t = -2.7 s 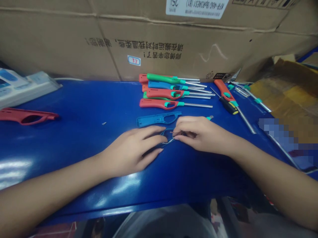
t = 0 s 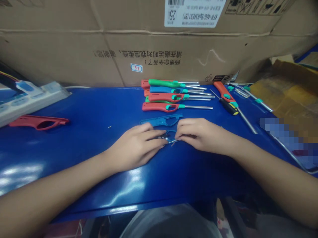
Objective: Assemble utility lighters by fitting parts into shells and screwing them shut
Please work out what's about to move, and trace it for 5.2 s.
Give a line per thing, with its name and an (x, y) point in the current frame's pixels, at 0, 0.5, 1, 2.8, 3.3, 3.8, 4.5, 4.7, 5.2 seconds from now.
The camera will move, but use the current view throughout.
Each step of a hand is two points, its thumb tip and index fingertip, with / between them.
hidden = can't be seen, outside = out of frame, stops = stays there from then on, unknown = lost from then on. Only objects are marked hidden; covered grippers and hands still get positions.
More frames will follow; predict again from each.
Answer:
small green trigger piece: hidden hidden hidden hidden (235, 93) (212, 92) (174, 134) stops
left hand: (161, 147)/(168, 143) (161, 147)/(168, 143) (161, 147)/(168, 144) (157, 145)/(165, 139) (157, 145)/(165, 139) (157, 144)/(166, 137) (158, 144)/(163, 135) stops
right hand: (179, 137)/(178, 142) (179, 138)/(178, 143) (178, 138)/(176, 141) (246, 92)/(239, 87) (233, 97)/(233, 97) (212, 89)/(214, 90) (180, 134)/(179, 135) (180, 135)/(181, 136) (181, 134)/(180, 138)

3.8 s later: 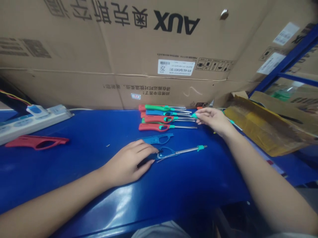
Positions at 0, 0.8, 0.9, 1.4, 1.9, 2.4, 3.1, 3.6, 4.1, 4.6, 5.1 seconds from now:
small green trigger piece: (194, 116) (166, 151) (165, 151) (165, 150) (165, 151) (163, 152) stops
right hand: (194, 114)/(196, 114) (171, 151)/(171, 151) (172, 151)/(173, 152) (172, 151)/(172, 154) (172, 151)/(172, 154) (171, 153)/(170, 156) (173, 153)/(169, 156) (173, 153)/(169, 156) (173, 152)/(169, 157) (174, 154)/(170, 157) (173, 154)/(169, 155)

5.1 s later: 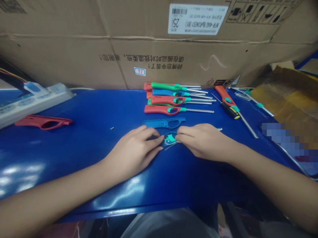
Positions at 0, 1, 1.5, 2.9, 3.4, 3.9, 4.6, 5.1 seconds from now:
left hand: (162, 148)/(166, 140) (162, 147)/(166, 139) (161, 147)/(171, 134) (162, 150)/(168, 141) (163, 149)/(166, 140) (163, 149)/(166, 141) (161, 146)/(166, 138) (161, 145)/(167, 135)
right hand: (183, 140)/(178, 141) (184, 139)/(179, 142) (182, 139)/(176, 140) (175, 138)/(176, 136) (179, 146)/(172, 138) (179, 149)/(173, 139) (182, 147)/(171, 137) (176, 142)/(171, 139)

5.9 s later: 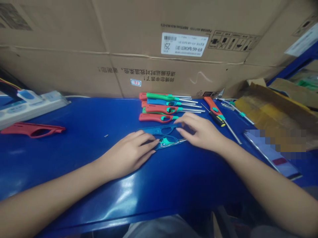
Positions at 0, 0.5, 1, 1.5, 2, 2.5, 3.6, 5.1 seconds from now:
clear gas tank with valve: (228, 106) (226, 105) (228, 109) (165, 149) (154, 145) (151, 141) (150, 145) (152, 147)
left hand: (154, 152)/(160, 144) (152, 152)/(160, 144) (152, 152)/(160, 145) (162, 160)/(165, 143) (156, 151)/(156, 147) (155, 147)/(151, 145) (154, 148)/(156, 144) (155, 150)/(159, 146)
right hand: (180, 130)/(175, 125) (223, 108)/(219, 102) (224, 111)/(224, 110) (163, 150)/(170, 141) (168, 151)/(164, 144) (167, 150)/(163, 148) (167, 143)/(170, 143) (167, 147)/(167, 149)

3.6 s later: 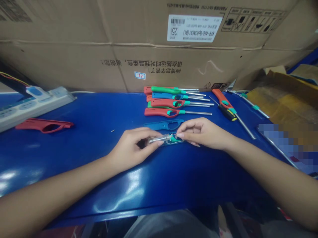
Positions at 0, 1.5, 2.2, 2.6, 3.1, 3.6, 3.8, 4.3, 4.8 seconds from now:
right hand: (175, 138)/(178, 138) (175, 142)/(174, 144) (174, 142)/(173, 145) (175, 139)/(176, 139) (173, 139)/(176, 140) (173, 137)/(175, 139) (173, 138)/(174, 140) (173, 134)/(175, 135) (172, 134)/(175, 137)

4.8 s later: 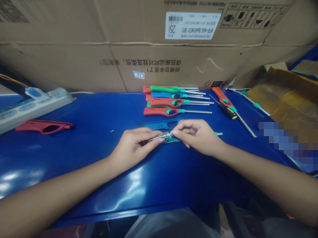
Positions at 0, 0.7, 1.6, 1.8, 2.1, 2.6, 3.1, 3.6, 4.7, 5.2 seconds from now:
clear gas tank with valve: (158, 137) (159, 137) (158, 136) (158, 136) (152, 136) (152, 139) (152, 139) (153, 141) stops
left hand: (163, 141)/(166, 135) (164, 141)/(167, 135) (163, 140)/(166, 134) (164, 140)/(167, 135) (158, 139)/(161, 134) (155, 144)/(157, 136) (155, 142)/(158, 140) (155, 143)/(157, 141) stops
right hand: (171, 133)/(174, 136) (169, 131)/(175, 136) (171, 132)/(173, 136) (170, 132)/(173, 136) (174, 126)/(173, 128) (176, 125)/(174, 126) (175, 142)/(164, 135) (174, 151)/(163, 140) (176, 154)/(162, 142) (178, 140)/(171, 135)

